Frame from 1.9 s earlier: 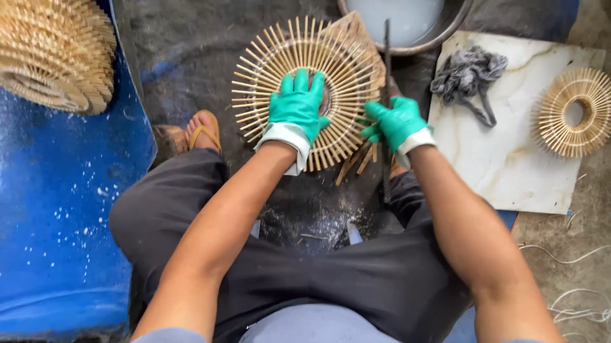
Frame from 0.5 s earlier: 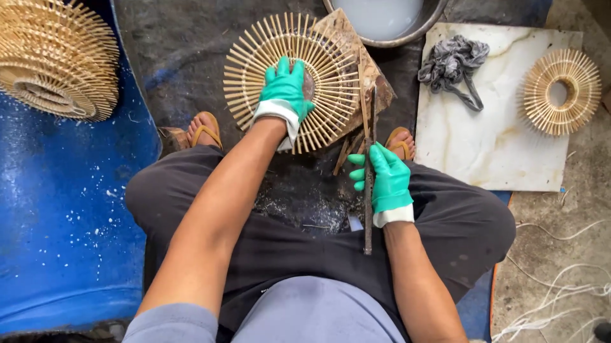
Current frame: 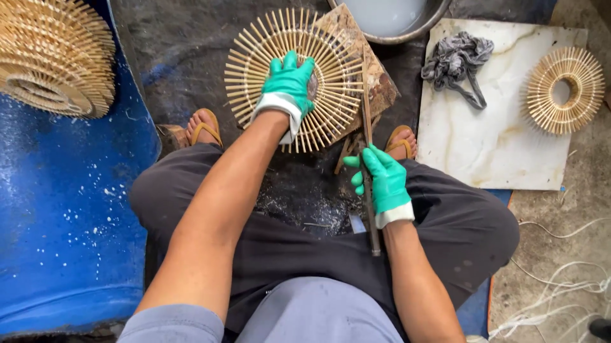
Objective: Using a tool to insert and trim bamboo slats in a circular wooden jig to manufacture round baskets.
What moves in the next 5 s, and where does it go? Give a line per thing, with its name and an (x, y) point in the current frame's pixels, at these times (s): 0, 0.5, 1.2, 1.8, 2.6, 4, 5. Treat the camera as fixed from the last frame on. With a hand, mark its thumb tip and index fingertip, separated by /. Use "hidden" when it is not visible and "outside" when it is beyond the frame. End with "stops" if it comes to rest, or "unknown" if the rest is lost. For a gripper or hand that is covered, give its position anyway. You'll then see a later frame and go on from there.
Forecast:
left hand: (306, 104)/(311, 61) (301, 106)/(314, 65) (307, 102)/(317, 72) (313, 109)/(318, 67) (314, 106)/(322, 61) stops

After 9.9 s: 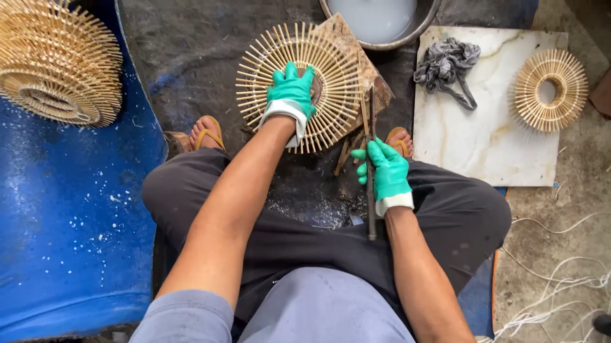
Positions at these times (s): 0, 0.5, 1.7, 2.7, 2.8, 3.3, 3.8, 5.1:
round bamboo spoke frame on wooden hub: (300, 88) (298, 87) (294, 84) (297, 82) (298, 82) (297, 79) (299, 79) (306, 76)
left hand: (311, 110)/(310, 67) (309, 99)/(314, 66) (304, 105)/(303, 68) (300, 98)/(309, 65) (298, 98)/(306, 64) (305, 102)/(307, 64) (303, 98)/(308, 60) (310, 100)/(307, 56)
right hand: (370, 144)/(366, 139) (370, 145)/(366, 138) (367, 145)/(365, 137) (371, 141)/(368, 134) (369, 142)/(366, 135) (368, 141)/(365, 134) (368, 144)/(366, 136) (377, 134)/(373, 125)

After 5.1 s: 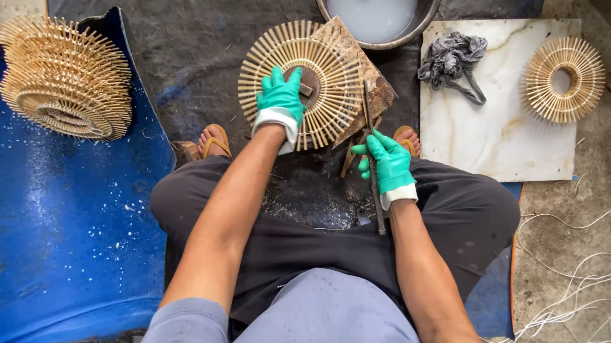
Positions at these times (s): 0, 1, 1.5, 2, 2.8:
long dark metal blade tool: (372, 158) (369, 164) (373, 165) (375, 162) (336, 139)
left hand: (306, 108)/(301, 66) (303, 106)/(293, 67) (311, 106)/(287, 69) (309, 108)/(294, 73) (258, 109)/(253, 102)
right hand: (373, 139)/(370, 130) (369, 147)/(369, 138) (373, 145)/(372, 136) (374, 143)/(372, 134) (333, 146)/(334, 123)

